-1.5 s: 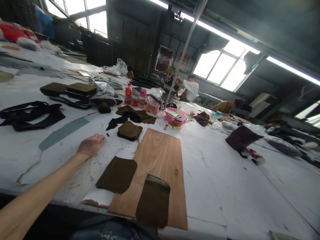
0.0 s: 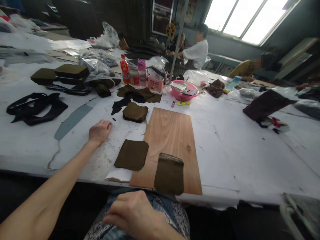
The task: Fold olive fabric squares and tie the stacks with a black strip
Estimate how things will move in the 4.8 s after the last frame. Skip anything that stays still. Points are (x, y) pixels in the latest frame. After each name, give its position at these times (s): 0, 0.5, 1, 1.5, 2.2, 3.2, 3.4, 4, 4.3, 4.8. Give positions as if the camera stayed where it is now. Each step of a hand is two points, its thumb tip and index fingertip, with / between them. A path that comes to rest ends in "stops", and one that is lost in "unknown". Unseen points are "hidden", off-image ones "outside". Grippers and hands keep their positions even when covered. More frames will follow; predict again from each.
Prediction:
left hand: (109, 125)/(110, 124) (107, 126)/(109, 124) (154, 160)/(158, 158) (159, 160)/(160, 157) (160, 156)/(159, 157) (160, 155)/(160, 157) (158, 153)/(159, 154) (154, 155)/(155, 158) (160, 166)/(164, 163) (162, 162)/(161, 163)
right hand: (98, 229)/(106, 222) (168, 169)/(166, 169) (163, 162)/(162, 160) (162, 162)/(163, 161) (162, 163)/(163, 165) (160, 165)/(163, 165) (161, 165)/(163, 165) (161, 164)/(163, 167) (163, 164)/(163, 165) (163, 164)/(164, 160)

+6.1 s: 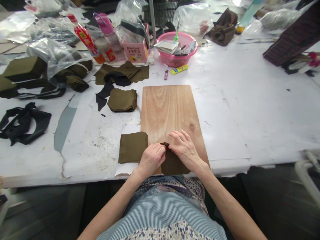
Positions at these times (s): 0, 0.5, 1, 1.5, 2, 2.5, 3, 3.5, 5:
olive fabric square: (174, 161) (175, 160) (174, 156) (192, 155) (228, 163) (172, 165) stops
stack of olive fabric squares: (174, 159) (174, 159) (174, 159) (175, 156) (175, 150) (174, 141) stops
left hand: (164, 152)/(165, 154) (164, 152)/(166, 153) (170, 154)/(169, 156) (170, 156)/(173, 151) (170, 151)/(173, 147) (167, 154)/(168, 146) (167, 151)/(171, 150) (166, 152)/(169, 150) (162, 149)/(165, 148)
right hand: (171, 148)/(171, 148) (181, 146)/(178, 138) (165, 161)/(170, 152) (195, 147)/(192, 146) (223, 157)/(224, 154) (173, 164)/(169, 160) (171, 151)/(171, 150) (172, 151)/(172, 152) (174, 150)/(171, 149)

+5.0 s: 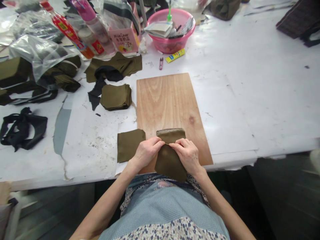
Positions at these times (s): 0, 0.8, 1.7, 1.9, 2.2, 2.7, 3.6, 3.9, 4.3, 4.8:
left hand: (161, 146)/(164, 144) (162, 147)/(164, 145) (162, 147)/(164, 146) (161, 148)/(164, 145) (156, 147)/(160, 143) (162, 151)/(166, 145) (161, 151)/(163, 148) (160, 152)/(165, 146) (159, 150)/(162, 146) (165, 152)/(169, 147)

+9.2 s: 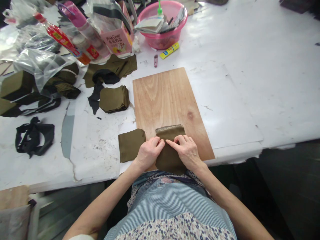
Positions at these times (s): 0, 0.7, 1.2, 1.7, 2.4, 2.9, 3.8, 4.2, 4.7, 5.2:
left hand: (161, 144)/(163, 142) (162, 150)/(167, 141) (163, 150)/(167, 141) (162, 150)/(168, 141) (165, 151)/(172, 142) (165, 152)/(172, 145) (165, 152)/(172, 145) (165, 151)/(171, 142) (167, 151)/(175, 142) (167, 151)/(175, 143)
right hand: (174, 144)/(167, 140) (173, 145)/(166, 139) (177, 145)/(173, 142) (178, 145)/(173, 142) (182, 145)/(178, 143) (181, 146)/(178, 142) (182, 146)/(177, 143) (182, 146)/(177, 143) (182, 146)/(177, 143) (184, 147)/(179, 144)

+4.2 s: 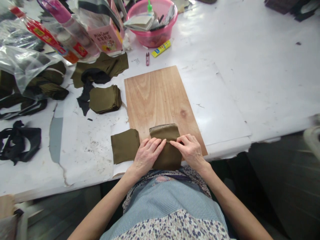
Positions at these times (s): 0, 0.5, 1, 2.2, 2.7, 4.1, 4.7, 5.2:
left hand: (159, 150)/(165, 141) (161, 150)/(168, 141) (161, 150)/(168, 141) (165, 149)/(174, 142) (168, 149)/(175, 142) (167, 149)/(178, 143) (159, 148)/(165, 142) (159, 147)/(163, 141)
right hand: (176, 144)/(170, 141) (176, 144)/(170, 141) (178, 144)/(173, 142) (180, 145)/(176, 142) (181, 145)/(177, 143) (185, 146)/(179, 143) stops

